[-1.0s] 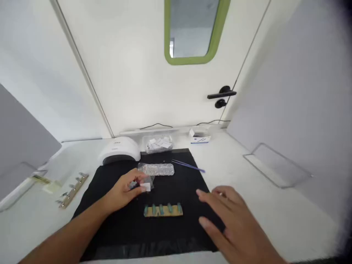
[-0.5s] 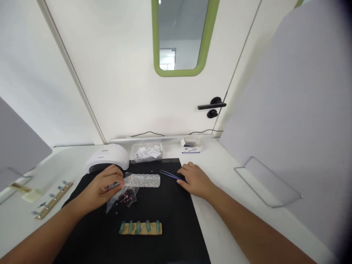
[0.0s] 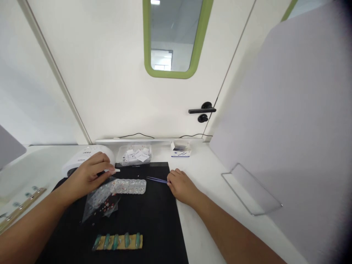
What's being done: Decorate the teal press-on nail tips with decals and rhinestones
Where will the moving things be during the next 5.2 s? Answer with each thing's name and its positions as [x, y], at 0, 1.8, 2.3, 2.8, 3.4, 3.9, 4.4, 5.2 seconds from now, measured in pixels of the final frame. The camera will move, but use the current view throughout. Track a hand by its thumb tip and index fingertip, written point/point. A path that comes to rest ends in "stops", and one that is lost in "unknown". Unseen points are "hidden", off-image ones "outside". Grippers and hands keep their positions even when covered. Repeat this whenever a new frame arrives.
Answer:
blue-purple tweezers: [163, 181] [170, 167] [171, 166] [172, 164] [173, 165] [175, 166] [128, 192] [119, 220]
small white wipe: [115, 170] [150, 146] hidden hidden hidden hidden hidden hidden
left hand: [113, 170]/[116, 171] [155, 148]/[152, 146] unknown
right hand: [170, 182]/[169, 184] [174, 170]/[174, 173] [175, 169]/[175, 172] [176, 168]/[176, 172] [176, 168]/[175, 172] [178, 171]/[176, 162] [138, 201]/[129, 196] [128, 220]/[126, 218]

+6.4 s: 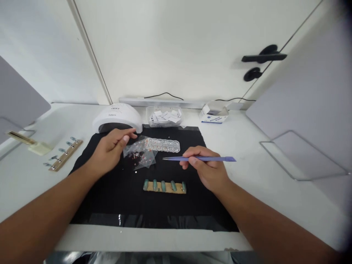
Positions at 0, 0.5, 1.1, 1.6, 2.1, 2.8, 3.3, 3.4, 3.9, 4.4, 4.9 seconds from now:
blue-purple tweezers: [199, 159] [204, 148] [204, 148] [207, 151] [206, 203] [200, 201] [211, 193] [211, 190] [205, 184] stops
clear nail decal sheet: [139, 156] [139, 158] [139, 153] [133, 150] [133, 195] [154, 187] [159, 187] [159, 188] [160, 195] stops
left hand: [131, 138]/[138, 133] [138, 157]/[136, 137] [132, 148]/[135, 134] [131, 142]/[130, 133] [145, 175]/[151, 153] [152, 181]/[158, 170] [155, 180]/[159, 176] [155, 180]/[159, 177] [155, 184]/[158, 188] [153, 186]/[160, 188] [154, 188]/[162, 189]
right hand: [187, 157]/[184, 157] [187, 148]/[189, 144] [187, 150]/[187, 145] [187, 152]/[188, 147] [190, 210]/[184, 205] [182, 204]/[173, 199] [191, 193]/[184, 191] [193, 189]/[186, 187] [191, 186]/[183, 184] [190, 188]/[182, 189] [191, 191]/[182, 190]

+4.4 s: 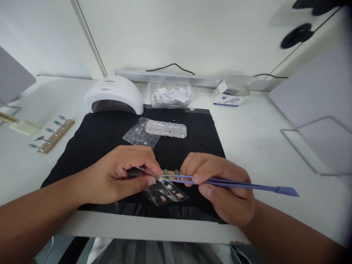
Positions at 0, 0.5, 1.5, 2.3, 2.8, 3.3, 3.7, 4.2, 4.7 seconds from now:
blue-purple tweezers: [227, 184] [226, 185] [228, 185] [228, 179] [224, 171] [230, 162] [231, 158] [220, 163] [208, 175]
clear nail decal sheet: [163, 189] [163, 191] [161, 191] [125, 139] [129, 138] [124, 136] stops
wooden holder with teal nail tips: [171, 175] [171, 175] [171, 175] [171, 175] [171, 175] [171, 175] [168, 177] [170, 166] [168, 164]
tiny white nail decal: [160, 178] [161, 182] [162, 181] [161, 177] [163, 164] [168, 154] [170, 151] [164, 155] [156, 169]
left hand: [152, 177]/[161, 180] [153, 179]/[163, 182] [153, 178]/[163, 178] [129, 123]/[129, 114] [122, 116]/[121, 107] [136, 172]/[147, 159] [143, 173]/[144, 170] [149, 169]/[146, 165] [153, 173]/[152, 166]
right hand: [201, 184]/[192, 187] [202, 188]/[192, 188] [200, 187]/[192, 187] [201, 178]/[195, 183] [197, 165]/[196, 170] [201, 156]/[202, 160] [203, 153]/[204, 155] [193, 158]/[191, 160] [182, 168]/[178, 174]

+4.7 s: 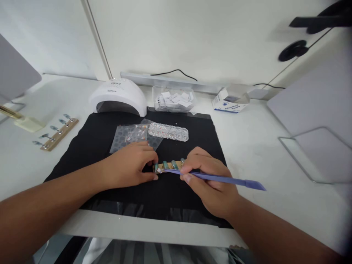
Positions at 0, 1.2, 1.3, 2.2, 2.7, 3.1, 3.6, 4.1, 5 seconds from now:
blue-purple tweezers: [212, 178] [207, 179] [207, 179] [207, 179] [206, 178] [206, 178] [205, 178] [207, 178] [221, 176]
left hand: [156, 175]/[154, 167] [156, 167]/[155, 170] [156, 168]/[155, 170] [156, 167]/[155, 170] [156, 168]/[155, 170] [156, 168]/[154, 170] [156, 167]/[155, 169] [155, 168]/[155, 170] [156, 166]/[164, 173]

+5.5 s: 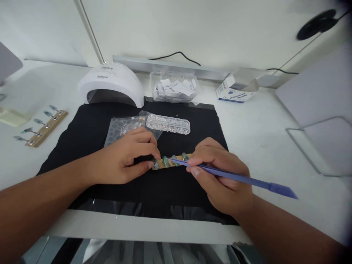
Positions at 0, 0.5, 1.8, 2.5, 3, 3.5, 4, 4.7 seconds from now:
blue-purple tweezers: [229, 175] [220, 182] [232, 174] [238, 138] [231, 136] [235, 142] [239, 137] [268, 210]
clear nail decal sheet: [124, 129] [124, 129] [124, 129] [128, 132] [130, 131] [124, 137] [122, 123] [150, 183]
left hand: [151, 160]/[160, 164] [152, 159]/[158, 167] [143, 152]/[145, 156] [128, 140]/[132, 116] [126, 129]/[133, 112] [126, 120]/[130, 114] [110, 109]/[112, 98] [153, 164]/[158, 167]
right hand: [192, 164]/[189, 170] [189, 172]/[183, 176] [197, 164]/[193, 167] [209, 130]/[209, 130] [207, 129]/[206, 129] [207, 133]/[206, 133] [213, 129]/[214, 128] [217, 199]/[219, 207]

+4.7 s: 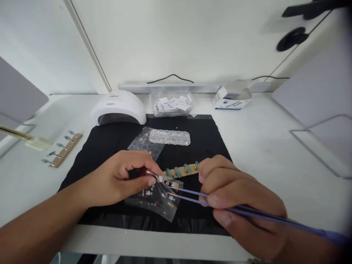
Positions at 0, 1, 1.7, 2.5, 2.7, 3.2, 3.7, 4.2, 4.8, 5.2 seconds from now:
blue-purple tweezers: [250, 213] [233, 197] [234, 196] [233, 198] [229, 193] [222, 190] [223, 190] [230, 196] [227, 187] [227, 184]
clear nail decal sheet: [155, 196] [169, 199] [169, 206] [167, 219] [167, 220] [167, 223] [166, 220] [157, 210] [135, 153] [131, 149]
tiny white nail decal: hidden [165, 191] [164, 198] [166, 209] [166, 210] [166, 212] [166, 207] [167, 210] [167, 177] [170, 176]
left hand: [156, 178]/[161, 180] [159, 189]/[170, 190] [158, 193]/[168, 197] [157, 201]/[170, 207] [158, 201]/[169, 208] [159, 203]/[170, 210] [158, 203]/[172, 207] [156, 191]/[168, 193] [133, 135]/[136, 125] [157, 184]/[167, 164]
right hand: [212, 207]/[208, 212] [204, 197]/[195, 202] [205, 201]/[202, 204] [203, 203]/[202, 213] [201, 202]/[200, 212] [201, 200]/[200, 210] [201, 200]/[197, 208] [206, 205]/[202, 215] [195, 182]/[190, 189] [195, 176]/[189, 183]

